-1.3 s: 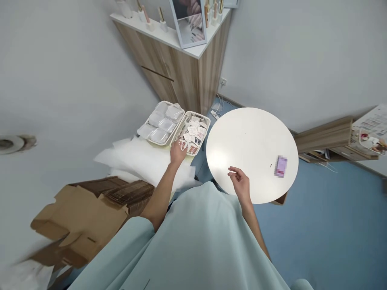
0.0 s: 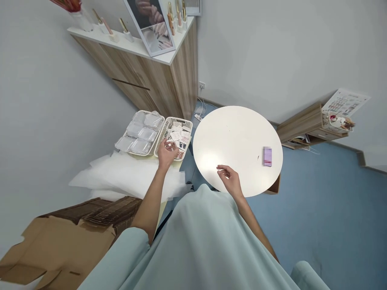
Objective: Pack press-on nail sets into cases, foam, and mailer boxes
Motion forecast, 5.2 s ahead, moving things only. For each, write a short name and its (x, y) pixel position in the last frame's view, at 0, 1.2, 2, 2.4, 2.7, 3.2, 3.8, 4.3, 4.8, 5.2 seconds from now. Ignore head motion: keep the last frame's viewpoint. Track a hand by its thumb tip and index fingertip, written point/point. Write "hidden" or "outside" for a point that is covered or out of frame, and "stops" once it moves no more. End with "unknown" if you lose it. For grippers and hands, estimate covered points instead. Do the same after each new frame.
press-on nail card: (170, 146) (225, 163) (233, 163) (230, 164) (229, 164) (229, 170) (229, 166) (231, 167) (229, 171) (228, 165)
left hand: (177, 147)/(168, 138) (221, 161)/(225, 153) (231, 167)/(232, 161) (233, 170)/(228, 155) (234, 174)/(225, 156) (223, 170)/(222, 162) (231, 174)/(226, 164) (224, 170)/(221, 166) (222, 167)/(232, 171) (229, 171)/(228, 163)
right hand: (219, 171)/(217, 167) (230, 172)/(228, 172) (238, 166)/(236, 167) (236, 167)/(234, 168) (233, 168)/(233, 171) (238, 167)/(237, 172) (236, 169)/(234, 172) (238, 166)/(236, 172) (238, 169)/(234, 171) (237, 165)/(236, 165)

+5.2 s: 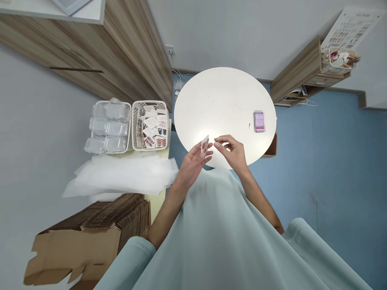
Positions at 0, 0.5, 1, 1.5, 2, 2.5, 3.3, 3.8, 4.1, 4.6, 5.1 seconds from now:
press-on nail card: (205, 145) (208, 142) (211, 146) (207, 147) (208, 143) (216, 148) (224, 141) (225, 142) (216, 148) (201, 151) (198, 146)
left hand: (205, 152)/(207, 141) (209, 151)/(200, 140) (204, 149)/(202, 147) (202, 142)/(208, 148) (213, 150)/(204, 132) (221, 152)/(212, 134) (237, 140)/(229, 137) (237, 141)/(230, 139) (224, 144)/(218, 138) (196, 147)/(196, 141) (170, 154)/(171, 148)
right hand: (214, 142)/(214, 142) (214, 142)/(214, 143) (216, 139)/(216, 142) (216, 144)/(212, 145) (220, 150)/(216, 144) (227, 144)/(226, 142) (233, 146)/(231, 145) (241, 142)/(241, 146) (228, 152)/(231, 129) (201, 154)/(193, 138) (194, 154)/(193, 136)

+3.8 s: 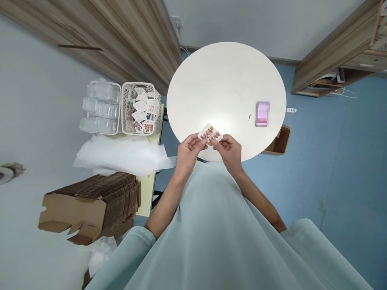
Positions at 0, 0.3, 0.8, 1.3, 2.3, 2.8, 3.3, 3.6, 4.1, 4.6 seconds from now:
press-on nail card: (210, 135) (201, 140) (186, 141) (188, 135) stops
clear hinged plastic case: hidden hidden hidden (102, 125) (102, 125) (100, 126) (138, 134) (171, 142) (200, 151) (204, 146)
left hand: (207, 138)/(205, 135) (194, 139)/(194, 131) (168, 138)/(174, 132) (147, 142)/(152, 135) (108, 128)/(93, 119) (107, 130)/(89, 119) (138, 142)/(133, 122) (173, 151)/(171, 127) (200, 163)/(201, 139) (205, 161)/(203, 134)
right hand: (212, 140)/(215, 144) (198, 149)/(203, 123) (175, 147)/(166, 129) (178, 144)/(177, 125) (129, 141)/(127, 120) (131, 146)/(128, 125) (140, 153)/(136, 125) (165, 152)/(175, 127) (197, 160)/(201, 136) (202, 157)/(209, 131)

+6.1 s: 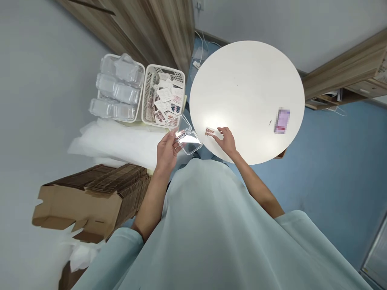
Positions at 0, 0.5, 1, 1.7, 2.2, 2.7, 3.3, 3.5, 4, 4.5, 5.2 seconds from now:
press-on nail card: (210, 133) (210, 133) (228, 137) (234, 152) (233, 157) (230, 158) (226, 157) (229, 156) (230, 151) (231, 150) (218, 140)
clear hinged plastic case: (188, 139) (179, 145) (208, 142) (231, 147) (234, 151) (231, 151) (228, 149) (229, 151) (229, 151) (230, 149) (218, 139)
left hand: (174, 130)/(177, 128) (167, 139)/(170, 135) (204, 137)/(205, 134) (227, 141)/(229, 139) (231, 144)/(232, 142) (227, 145)/(229, 142) (224, 144)/(224, 139) (223, 137)/(226, 138) (228, 140)/(229, 137) (226, 140)/(224, 131) (216, 144)/(209, 135)
right hand: (214, 135)/(216, 129) (212, 136)/(214, 131) (233, 137)/(234, 136) (239, 152)/(238, 148) (238, 157)/(236, 152) (247, 133)/(242, 138) (246, 129)/(241, 132) (249, 138)/(243, 137) (235, 162)/(239, 159) (237, 158)/(235, 161) (222, 146)/(222, 150)

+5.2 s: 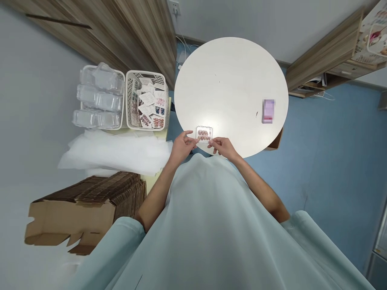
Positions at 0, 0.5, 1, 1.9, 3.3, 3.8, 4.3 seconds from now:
white foam sheet: (116, 152) (116, 152) (116, 152) (111, 151) (202, 127) (220, 121) (220, 126)
left hand: (201, 140)/(194, 132) (195, 138)/(195, 137) (191, 143)/(192, 139) (140, 157)/(130, 154) unknown
right hand: (207, 141)/(209, 145) (203, 139)/(203, 142) (204, 142)/(204, 144) (145, 154)/(146, 154) (220, 120)/(220, 126) (234, 128)/(234, 132) (229, 135)/(230, 139)

